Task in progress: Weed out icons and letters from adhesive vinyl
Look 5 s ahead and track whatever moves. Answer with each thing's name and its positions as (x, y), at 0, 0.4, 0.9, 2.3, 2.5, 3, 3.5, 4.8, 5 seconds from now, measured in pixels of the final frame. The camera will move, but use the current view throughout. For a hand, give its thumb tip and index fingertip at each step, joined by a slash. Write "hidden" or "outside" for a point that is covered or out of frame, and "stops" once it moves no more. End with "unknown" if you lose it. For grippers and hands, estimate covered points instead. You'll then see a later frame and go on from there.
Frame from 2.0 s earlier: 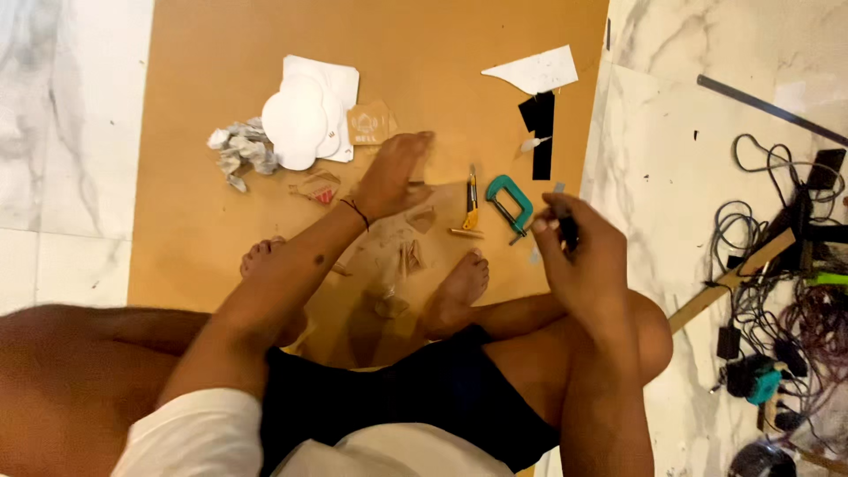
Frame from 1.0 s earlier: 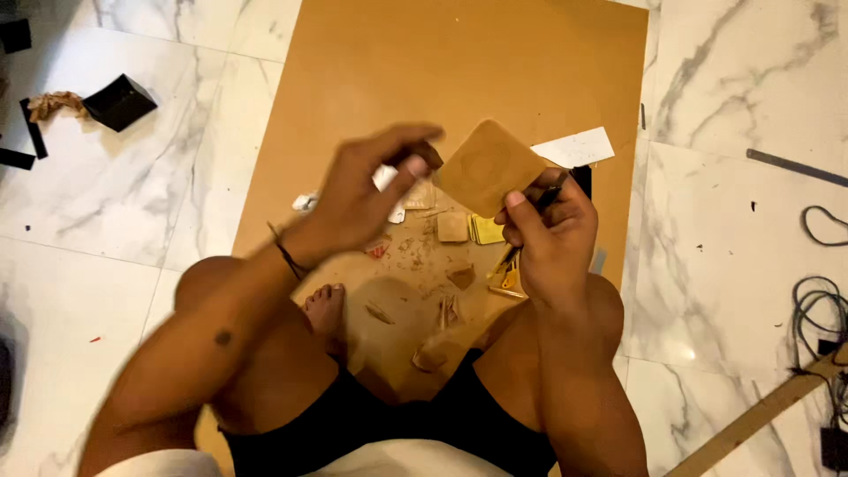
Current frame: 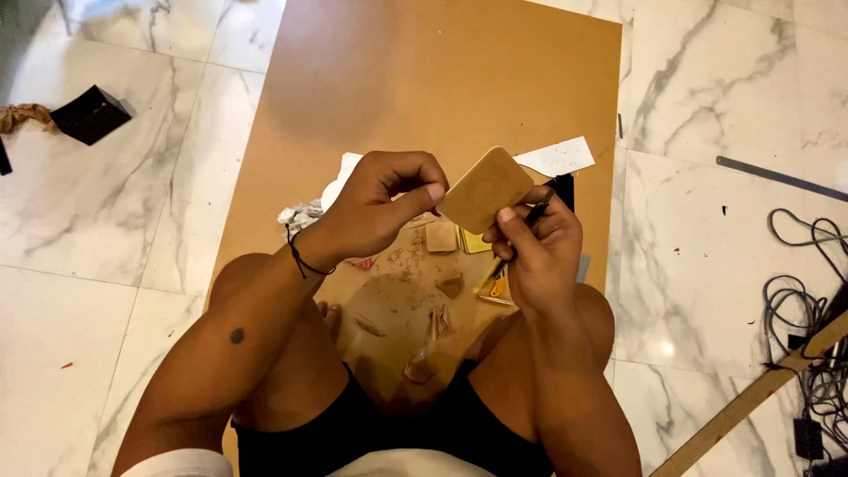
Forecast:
brown square plate with bell icon: (485, 189) (479, 195) (480, 181) (451, 246) (449, 245) (444, 241) (463, 193) (440, 189) (436, 189)
black craft knife: (519, 236) (509, 238) (501, 247) (496, 241) (496, 242) (500, 247) (513, 227) (495, 218) (492, 222)
left hand: (442, 188)/(442, 202) (445, 193)/(446, 208) (447, 175)/(458, 173) (449, 233)/(450, 231) (448, 228)/(454, 227) (444, 220)/(451, 223) (437, 178)/(440, 169) (442, 203)/(436, 172) (448, 199)/(437, 174)
right hand: (505, 210)/(517, 201) (496, 215)/(504, 201) (487, 210)/(504, 197) (467, 234)/(464, 248) (470, 230)/(465, 247) (467, 235)/(452, 236) (492, 204)/(489, 208) (481, 193)/(479, 194) (476, 195)/(476, 197)

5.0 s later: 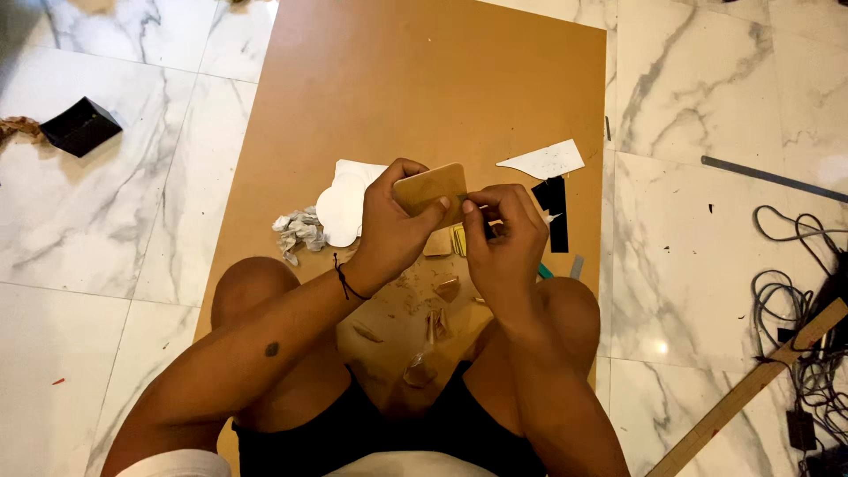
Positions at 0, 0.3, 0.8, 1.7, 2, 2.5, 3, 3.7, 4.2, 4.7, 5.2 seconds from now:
brown square plate with bell icon: (432, 195) (429, 195) (428, 196) (430, 198) (438, 203) (439, 203) (444, 210) (432, 193) stops
black craft knife: (488, 225) (485, 227) (484, 229) (487, 231) (493, 227) (490, 225) (525, 215) (497, 219) (483, 219) (482, 222) (479, 227)
left hand: (443, 204)/(432, 180) (447, 201)/(434, 184) (455, 202)/(433, 184) (451, 200)/(436, 185) (455, 206)/(444, 190) (449, 204)/(445, 189) (453, 210)/(450, 197) (437, 192)/(434, 175) stops
right hand: (471, 200)/(471, 201) (470, 201)/(467, 204) (468, 200)/(466, 207) (467, 204)/(469, 206) (475, 200)/(475, 202) (462, 208)/(466, 206) (506, 193)/(502, 200) (487, 211)/(471, 205) (475, 209)/(466, 194) (473, 208)/(462, 194) (469, 210)/(459, 199)

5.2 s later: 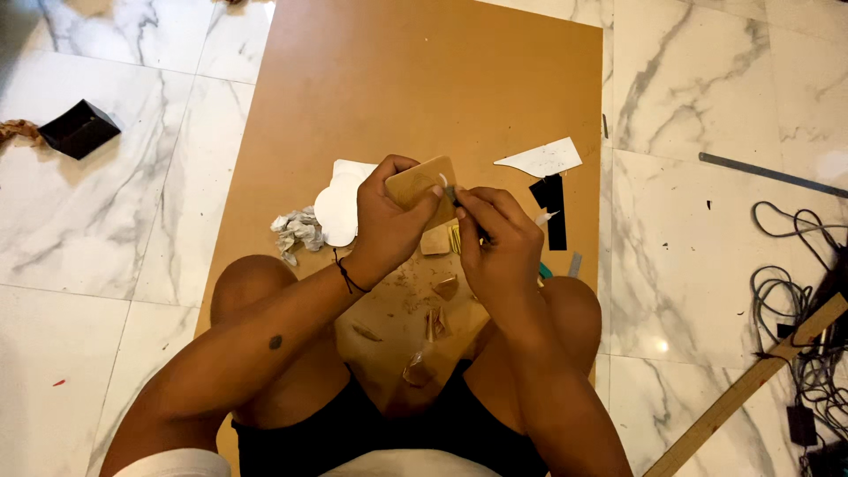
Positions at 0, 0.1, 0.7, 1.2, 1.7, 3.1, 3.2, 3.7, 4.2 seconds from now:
brown square plate with bell icon: (421, 191) (422, 192) (431, 196) (443, 209) (420, 191) (421, 188) stops
left hand: (437, 190)/(425, 174) (437, 189)/(425, 175) (438, 182)/(433, 179) (443, 193)/(447, 191) (415, 176)/(423, 164) (418, 178)/(422, 165) (420, 176)/(424, 164) (429, 184)/(420, 158) (437, 192)/(424, 158)
right hand: (464, 206)/(454, 195) (462, 206)/(454, 195) (477, 200)/(468, 181) (467, 201)/(470, 202) (467, 205)/(462, 196) (460, 201)/(452, 191) stops

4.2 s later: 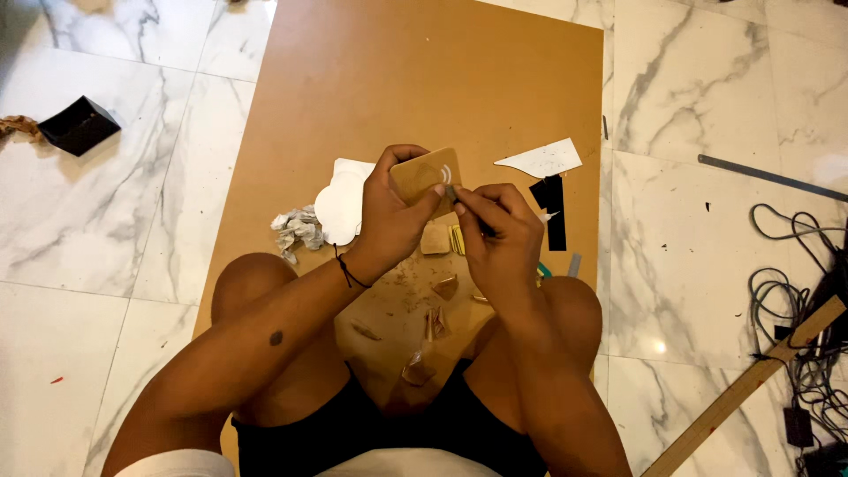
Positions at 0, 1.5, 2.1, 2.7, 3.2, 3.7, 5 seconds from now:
brown square plate with bell icon: (427, 183) (446, 195) (443, 191) (442, 189) (438, 186) (426, 173) (444, 197)
left hand: (440, 191)/(427, 157) (420, 171)/(464, 153) (417, 165)/(464, 150) (419, 164)/(463, 147) (411, 161)/(456, 141) (395, 147)/(440, 131) (433, 196)/(457, 176)
right hand: (463, 201)/(456, 190) (464, 201)/(461, 207) (456, 202)/(455, 209) (448, 207)/(451, 215) (443, 209)/(447, 215) (449, 209)/(451, 214) (469, 196)/(459, 181)

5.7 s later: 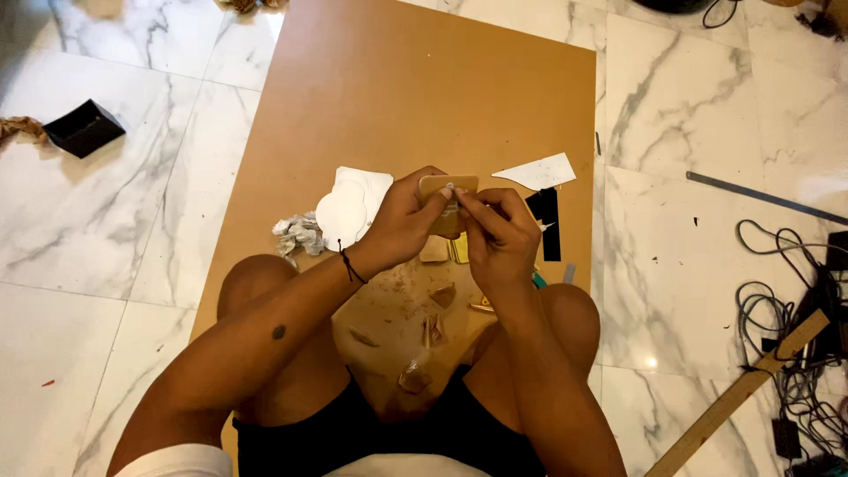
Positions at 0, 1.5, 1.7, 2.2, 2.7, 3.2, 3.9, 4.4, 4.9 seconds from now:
brown square plate with bell icon: (448, 204) (444, 198) (450, 206) (440, 194) (450, 187) (447, 185) (450, 186) (458, 184) (459, 195)
black craft knife: (482, 225) (483, 225) (485, 218) (483, 221) (470, 215) (465, 217) (472, 212) (467, 211) (466, 209)
left hand: (455, 194)/(469, 194) (426, 165)/(457, 171) (431, 169)/(476, 179) (415, 157)/(454, 162) (422, 163)/(453, 166) (424, 160)/(454, 170) (427, 165)/(454, 175) (434, 177)/(459, 155) (438, 175)/(474, 174)
right hand: (468, 205)/(457, 193) (467, 208)/(463, 193) (452, 206)/(461, 190) (467, 202)/(464, 216) (456, 199)/(448, 187) (457, 198)/(448, 189) (455, 195)/(453, 179) (451, 199)/(450, 190) (456, 200)/(460, 198)

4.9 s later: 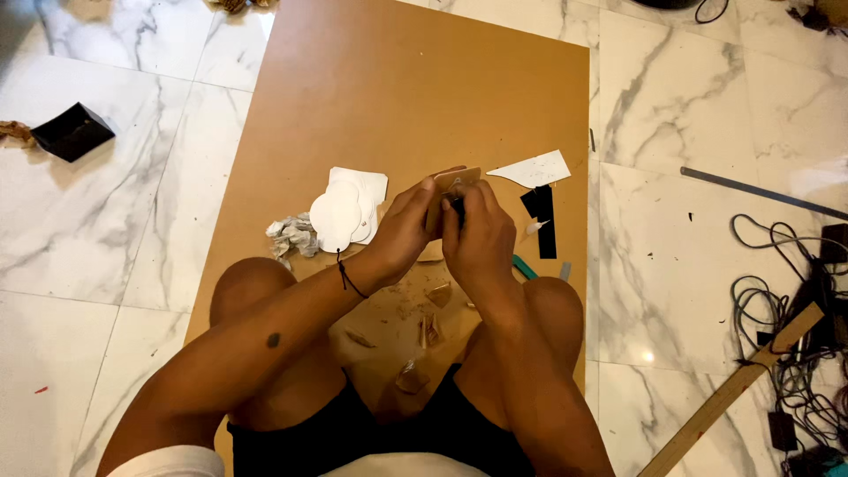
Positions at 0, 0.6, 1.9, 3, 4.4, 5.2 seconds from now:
brown square plate with bell icon: (452, 196) (436, 179) (442, 183) (421, 163) (420, 165) (434, 174)
black craft knife: (458, 209) (466, 214) (465, 217) (489, 206) (476, 210) (475, 208)
left hand: (430, 175)/(466, 175) (403, 160)/(436, 164) (409, 169)/(440, 172) (382, 143)/(421, 145) (400, 161)/(422, 156) (414, 171)/(434, 170)
right hand: (448, 200)/(453, 199) (453, 201)/(444, 189) (448, 196)/(440, 186) (472, 192)/(468, 186) (459, 194)/(453, 188) (462, 195)/(458, 193)

